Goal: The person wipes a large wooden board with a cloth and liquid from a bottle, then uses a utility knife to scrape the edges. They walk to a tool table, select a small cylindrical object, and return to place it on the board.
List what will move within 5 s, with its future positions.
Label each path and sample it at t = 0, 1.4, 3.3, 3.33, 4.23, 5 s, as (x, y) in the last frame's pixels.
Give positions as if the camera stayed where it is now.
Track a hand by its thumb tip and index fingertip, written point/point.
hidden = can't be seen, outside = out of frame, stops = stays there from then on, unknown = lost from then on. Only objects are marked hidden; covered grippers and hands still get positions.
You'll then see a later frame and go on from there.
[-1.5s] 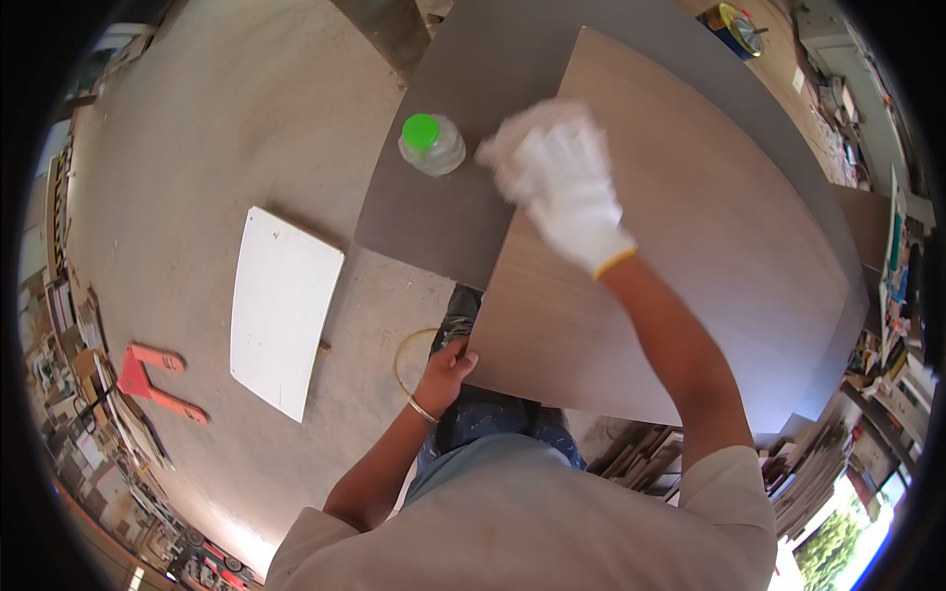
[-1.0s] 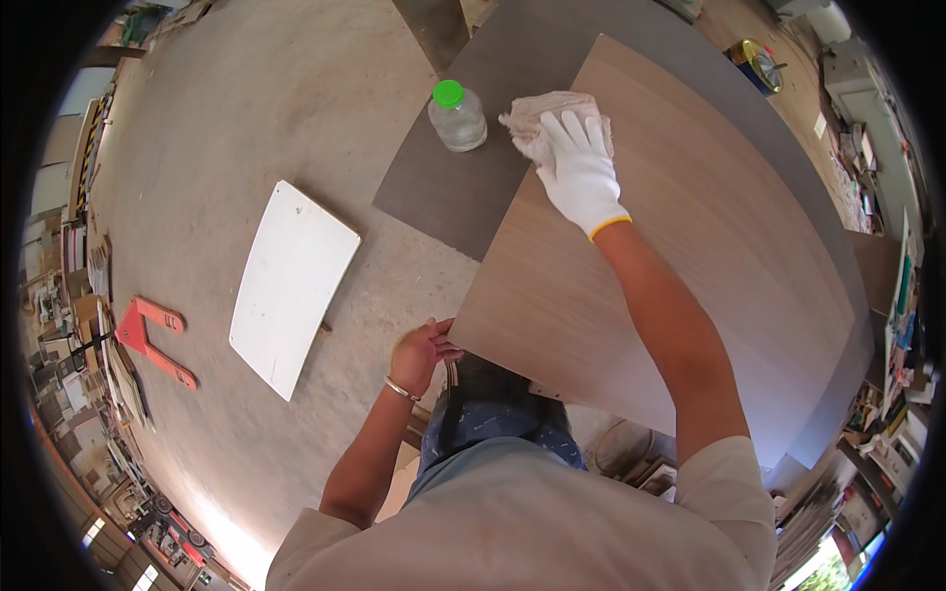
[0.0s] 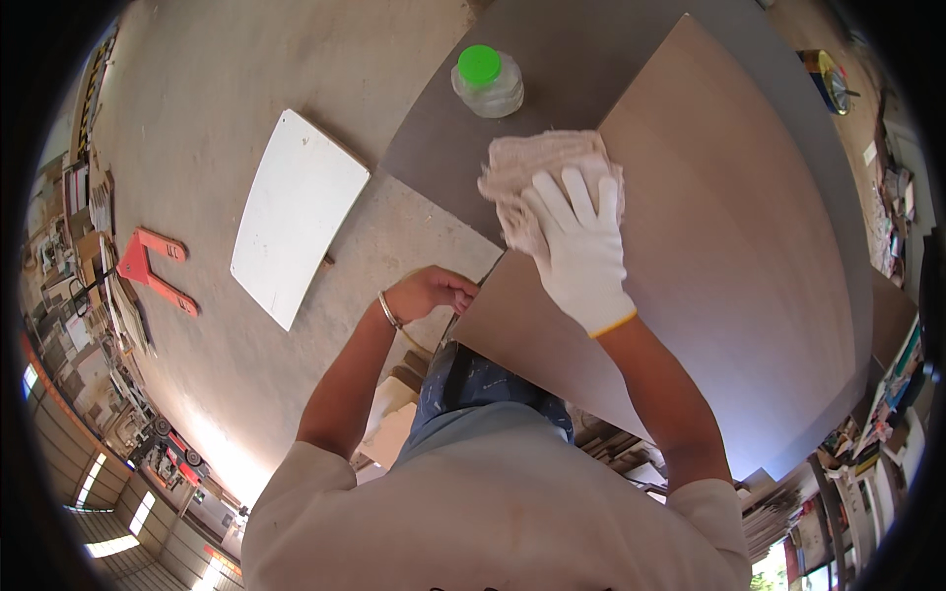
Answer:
pinkish-beige wiping cloth: (550, 183) (636, 62) (805, 166) (819, 190) (849, 327) (812, 327)
clear plastic bottle with green cap: (488, 81) (488, 81) (488, 81) (488, 81) (630, 131) (820, 292)
left hand: (461, 302)/(479, 296) (467, 320)/(454, 310) (544, 178)/(526, 128) (520, 174)/(501, 133) (654, 182)/(638, 121) (813, 295)/(827, 296)
right hand: (541, 237)/(534, 198) (627, 110)/(633, 68) (799, 191)/(800, 155) (809, 210)/(813, 178) (840, 314)/(847, 302) (821, 347)/(813, 311)

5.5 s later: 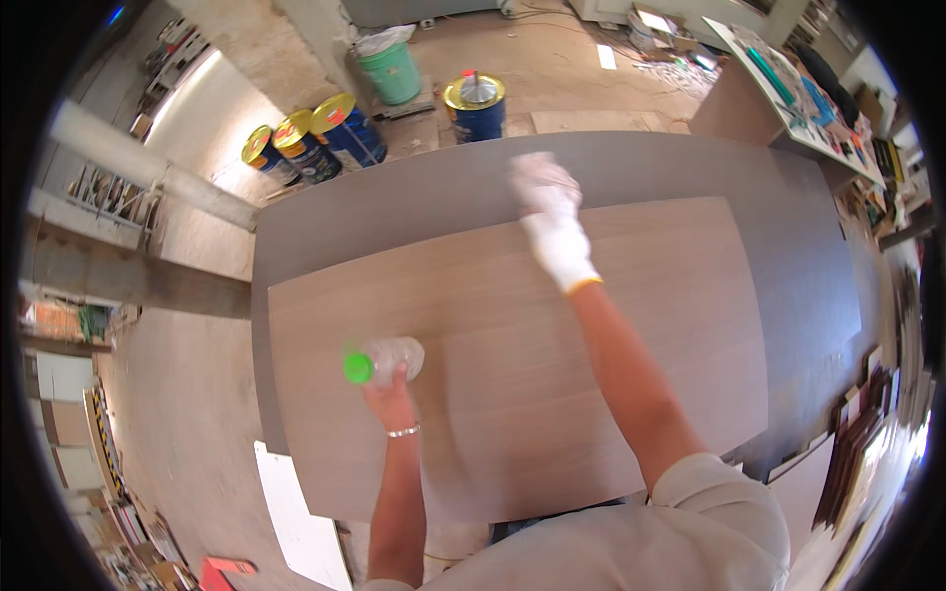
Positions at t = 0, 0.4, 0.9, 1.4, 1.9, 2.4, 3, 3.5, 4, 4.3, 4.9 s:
pinkish-beige wiping cloth: (542, 182) (544, 218) (613, 206) (565, 219) (721, 194) (727, 224) (750, 302) (739, 257) (753, 330) (740, 281) (722, 228)
clear plastic bottle with green cap: (386, 361) (400, 374) (459, 350) (466, 366) (473, 343) (466, 342) (475, 329) (481, 319) (469, 331) (470, 323) (473, 315)
left hand: (406, 361)/(379, 349) (417, 374)/(393, 363) (479, 355)/(443, 342) (493, 368)/(457, 357) (499, 349)/(458, 336) (491, 343)/(452, 333) (501, 332)/(464, 322) (499, 327)/(465, 314) (491, 337)/(452, 324) (490, 332)/(453, 319) (492, 322)/(456, 310)
right hand: (520, 212)/(515, 205) (546, 220)/(544, 221) (610, 220)/(600, 215) (561, 232)/(546, 219) (702, 210)/(693, 198) (725, 245)/(725, 231) (744, 318)/(742, 302) (727, 279)/(737, 268) (741, 343)/(750, 323) (738, 304)/(742, 293) (720, 245)/(724, 233)

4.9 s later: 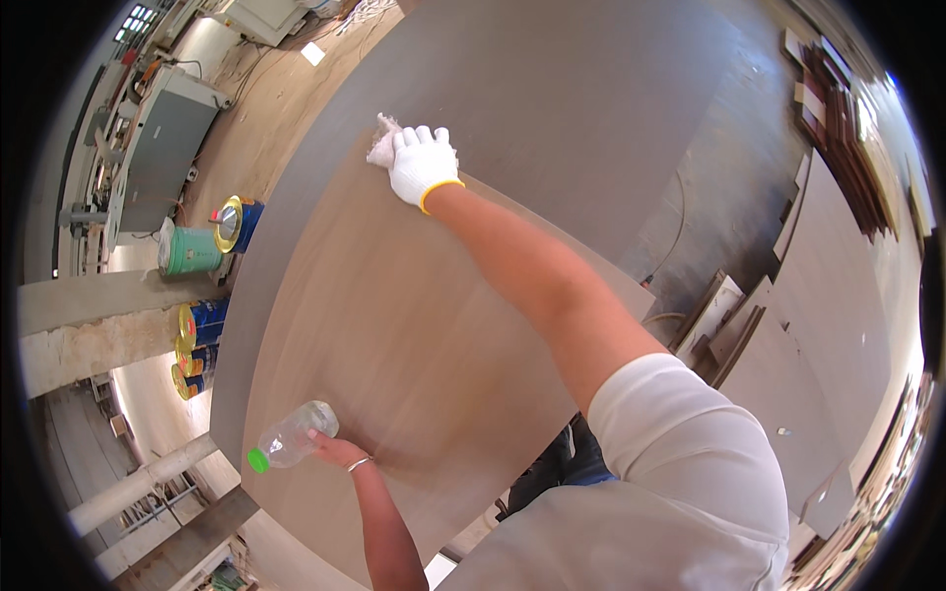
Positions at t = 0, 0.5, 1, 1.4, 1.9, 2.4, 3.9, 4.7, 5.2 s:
pinkish-beige wiping cloth: (396, 146) (643, 289) (564, 352) (614, 307) (386, 153) (554, 240) (431, 258) (422, 153) (457, 190)
clear plastic bottle with green cap: (296, 436) (291, 435) (285, 437) (292, 450) (301, 459) (308, 464) (329, 305) (329, 364) (330, 373)
left hand: (306, 431)/(298, 431) (302, 428)/(294, 432) (297, 429)/(290, 435) (302, 442)/(296, 444) (310, 451)/(301, 451) (317, 455)/(308, 455) (336, 321)/(327, 295) (351, 363)/(325, 354) (350, 369)/(324, 360)
right hand: (408, 164)/(407, 144) (647, 324)/(646, 299) (571, 387)/(569, 360) (603, 351)/(603, 307) (415, 176)/(399, 153) (575, 259)/(545, 221) (463, 237)/(434, 235) (424, 195)/(422, 167) (471, 226)/(465, 195)

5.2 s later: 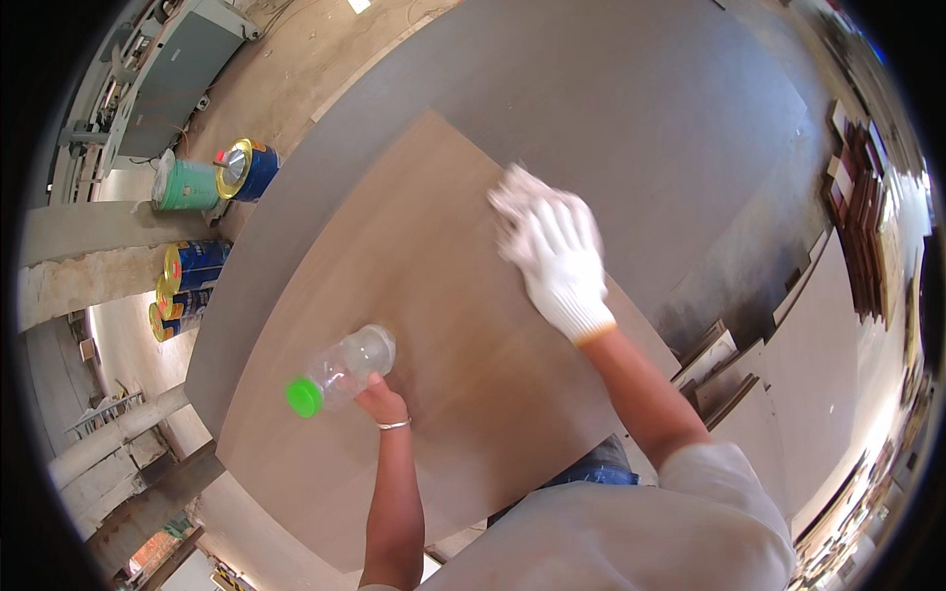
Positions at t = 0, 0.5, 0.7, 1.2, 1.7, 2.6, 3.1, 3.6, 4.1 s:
pinkish-beige wiping cloth: (535, 214) (563, 244) (477, 157) (525, 199) (536, 200) (595, 406) (559, 232) (255, 370) (386, 153)
clear plastic bottle with green cap: (344, 369) (349, 369) (351, 365) (344, 365) (331, 339) (318, 361) (322, 500) (329, 504) (294, 549)
left hand: (371, 372)/(337, 350) (376, 372)/(343, 349) (377, 371)/(343, 347) (368, 369)/(337, 345) (356, 345)/(327, 324) (348, 370)/(321, 352) (343, 489)/(323, 484) (353, 491)/(333, 492) (309, 537)/(303, 542)
right hand: (539, 256)/(544, 223) (554, 265)/(562, 230) (462, 202)/(464, 177) (525, 231)/(532, 206) (527, 233)/(537, 211) (578, 435)/(577, 415) (560, 268)/(533, 242) (271, 382)/(259, 368) (389, 168)/(354, 158)

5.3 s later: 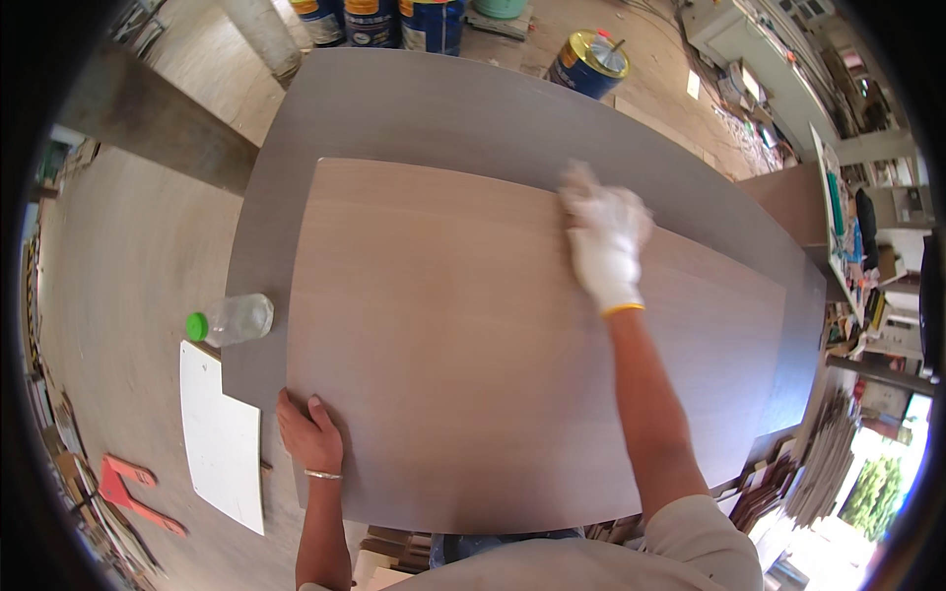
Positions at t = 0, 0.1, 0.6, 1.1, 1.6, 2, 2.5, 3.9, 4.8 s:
pinkish-beige wiping cloth: (599, 208) (493, 182) (568, 200) (599, 205) (331, 204) (368, 507) (654, 481) (608, 499) (576, 495)
left hand: (310, 400)/(282, 391) (306, 399)/(278, 389) (306, 410)/(279, 397) (319, 403)/(287, 392) (321, 391)/(303, 373) (329, 505)/(319, 494) (341, 465)/(298, 460) (460, 516)/(436, 502) (503, 522)/(476, 509)
right hand: (578, 217)/(572, 184) (484, 202)/(477, 170) (556, 219)/(545, 184) (602, 233)/(587, 203) (348, 264)/(332, 229) (403, 539)/(380, 528) (647, 503)/(646, 487) (603, 528)/(599, 513) (576, 520)/(565, 504)

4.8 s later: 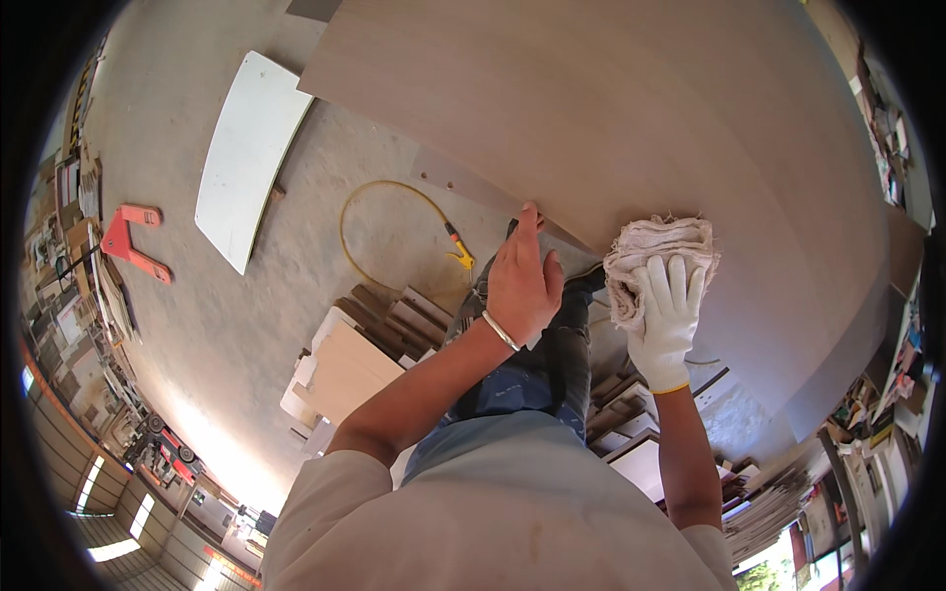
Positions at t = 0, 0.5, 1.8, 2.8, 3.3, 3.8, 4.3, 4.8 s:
pinkish-beige wiping cloth: (659, 266) (662, 264) (667, 249) (663, 242) (663, 239) (666, 251) stops
left hand: (548, 257)/(529, 202) (536, 243)/(519, 193) (551, 153)/(559, 150) (556, 150)/(564, 154) (541, 169)/(546, 162) (520, 168)/(534, 171) (516, 170)/(529, 172) (524, 178)/(538, 181)
right hand: (637, 312)/(642, 269) (639, 308)/(645, 267) (648, 283)/(663, 237) (660, 276)/(652, 244) (661, 291)/(648, 253) (660, 300)/(648, 264) stops

